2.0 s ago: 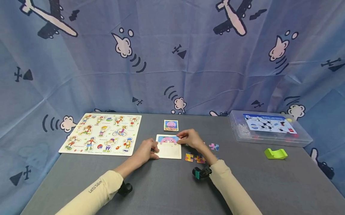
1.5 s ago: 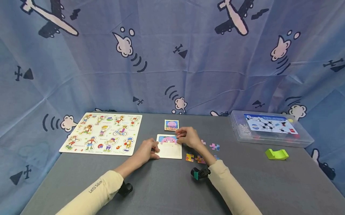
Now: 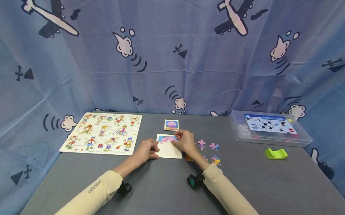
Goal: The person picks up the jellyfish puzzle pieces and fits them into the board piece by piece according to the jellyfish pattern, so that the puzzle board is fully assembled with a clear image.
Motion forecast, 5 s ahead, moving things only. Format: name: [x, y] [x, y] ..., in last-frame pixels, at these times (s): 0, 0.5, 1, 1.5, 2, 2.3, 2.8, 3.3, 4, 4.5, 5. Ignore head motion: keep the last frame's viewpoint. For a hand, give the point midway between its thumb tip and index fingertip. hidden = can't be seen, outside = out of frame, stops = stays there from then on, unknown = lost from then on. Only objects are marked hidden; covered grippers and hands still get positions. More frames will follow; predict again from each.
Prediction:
green and pink puzzle piece: hidden hidden [190, 143] [190, 143] [190, 142] [190, 143] [190, 141] [191, 140] [186, 142] [181, 144] [175, 144]
right hand: [179, 138] [184, 134] [201, 131] [203, 140] [198, 142] [197, 142] [198, 141] [199, 139] [196, 141] [190, 142] [185, 143]

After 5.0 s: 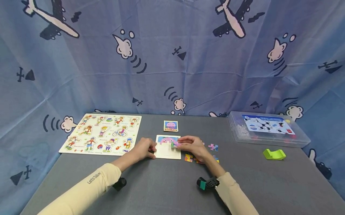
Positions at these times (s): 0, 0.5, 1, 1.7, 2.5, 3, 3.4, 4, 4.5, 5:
green and pink puzzle piece: [175, 145] [170, 144] [165, 146] [162, 145] stops
right hand: [184, 143] [180, 143] [174, 144] [169, 144] [169, 144] [169, 144] [172, 141] [183, 138] [195, 136] [206, 136]

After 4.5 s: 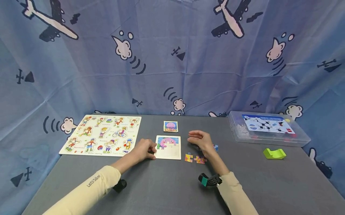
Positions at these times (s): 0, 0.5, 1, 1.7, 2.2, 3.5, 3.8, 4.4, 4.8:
pink cross-shaped puzzle piece: [201, 145] [201, 145] [201, 145] [200, 145] [200, 144] [197, 141] [198, 141] [195, 143] [192, 143]
right hand: [195, 136] [206, 136] [210, 139] [208, 144] [207, 144] [205, 141] [206, 141] [203, 143] [200, 143]

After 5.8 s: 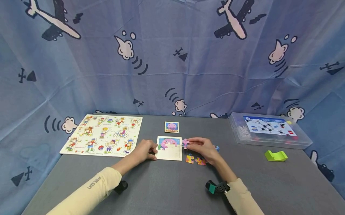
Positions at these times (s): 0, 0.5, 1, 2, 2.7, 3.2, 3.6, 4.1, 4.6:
pink cross-shaped puzzle piece: [185, 143] [178, 145] [171, 146] stops
right hand: [193, 143] [186, 144] [180, 145] [177, 146] [175, 144] [178, 142] [185, 140] [197, 139] [208, 138]

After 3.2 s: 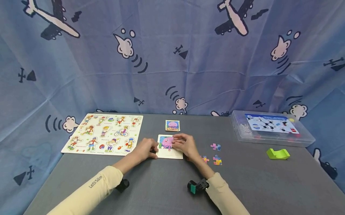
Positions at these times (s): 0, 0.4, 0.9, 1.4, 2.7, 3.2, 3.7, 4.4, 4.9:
right hand: [179, 141] [186, 138] [198, 137] [209, 137] [225, 146] [225, 146] [227, 144] stops

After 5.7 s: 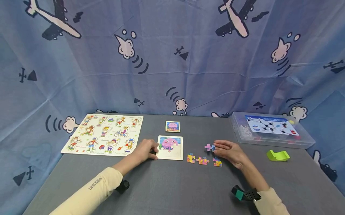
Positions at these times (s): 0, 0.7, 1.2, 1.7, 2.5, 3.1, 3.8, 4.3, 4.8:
pink and blue edge puzzle piece: [210, 148] [200, 146] [191, 146] [183, 146] [177, 146] stops
right hand: [220, 146] [210, 145] [201, 145] [193, 144] [186, 145] [185, 146] [184, 145] [193, 146] [197, 156]

